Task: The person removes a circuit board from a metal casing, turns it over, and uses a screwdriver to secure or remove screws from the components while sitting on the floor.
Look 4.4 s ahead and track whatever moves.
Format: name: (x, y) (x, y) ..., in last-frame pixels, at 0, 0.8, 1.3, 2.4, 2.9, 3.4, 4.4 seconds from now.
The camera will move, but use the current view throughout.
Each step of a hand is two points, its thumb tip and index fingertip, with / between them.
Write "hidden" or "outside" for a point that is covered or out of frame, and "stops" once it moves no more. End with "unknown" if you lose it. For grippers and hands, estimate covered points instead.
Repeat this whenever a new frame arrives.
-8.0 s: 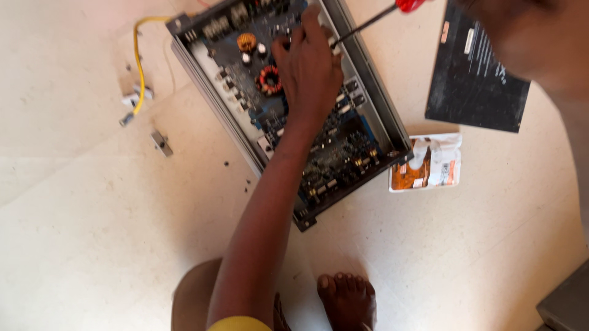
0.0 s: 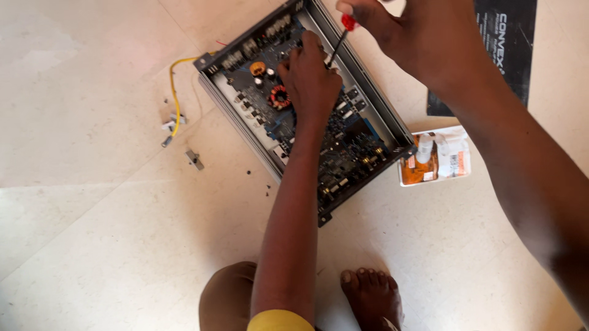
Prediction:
red-handled screwdriver: (346, 29) (373, 42) (367, 28) (409, 94) (425, 217) (439, 231) (448, 212)
small metal clamp with screw: (195, 160) (195, 160) (195, 160) (195, 160) hidden hidden (359, 132)
left hand: (330, 71)/(319, 48) (326, 67)/(318, 42) (332, 69)/(323, 45) (208, 172)/(198, 175) (197, 158)/(172, 156) (190, 160)/(179, 154) (372, 141)/(361, 130)
right hand: (361, 10)/(364, 13) (343, 263)/(342, 245) (415, 5)/(380, 3) (417, 157)/(417, 130) (442, 246)/(444, 225) (452, 255)/(453, 234) (459, 240)/(471, 218)

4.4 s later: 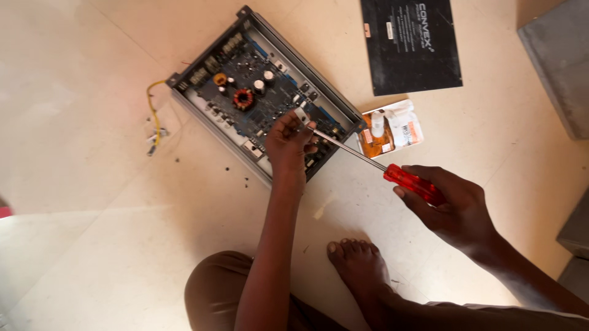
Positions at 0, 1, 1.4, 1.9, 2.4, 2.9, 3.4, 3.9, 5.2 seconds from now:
red-handled screwdriver: (387, 170) (382, 171) (380, 173) (380, 172) (378, 174) (379, 172) (380, 170) (384, 155) (347, 47)
small metal clamp with screw: (302, 118) (305, 119) (303, 120) (306, 120) (306, 120) (308, 121) (309, 125) (313, 129) (314, 92)
left hand: (314, 124)/(305, 116) (312, 130)/(304, 114) (309, 128)/(303, 114) (310, 128)/(303, 114) (309, 129)/(303, 115) (312, 135)/(306, 115) (313, 135)/(307, 116) (316, 140)/(310, 116) (325, 100)/(308, 84)
right hand: (402, 195)/(409, 172) (395, 194)/(402, 173) (393, 196)/(401, 173) (393, 196)/(400, 174) (389, 198)/(397, 175) (395, 200)/(400, 175) (403, 197)/(408, 182) (416, 181)/(429, 160) (377, 42)/(377, 3)

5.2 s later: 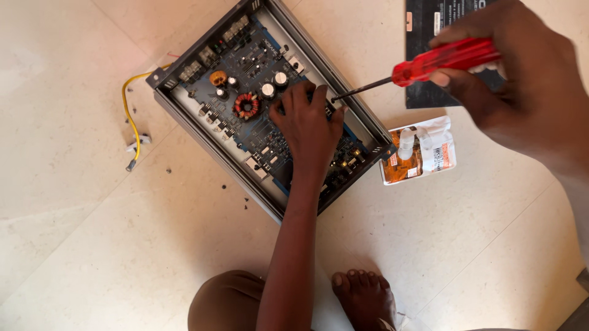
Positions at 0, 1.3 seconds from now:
red-handled screwdriver: (396, 78) (360, 72)
right hand: (436, 76)/(450, 31) (370, 68)/(382, 5)

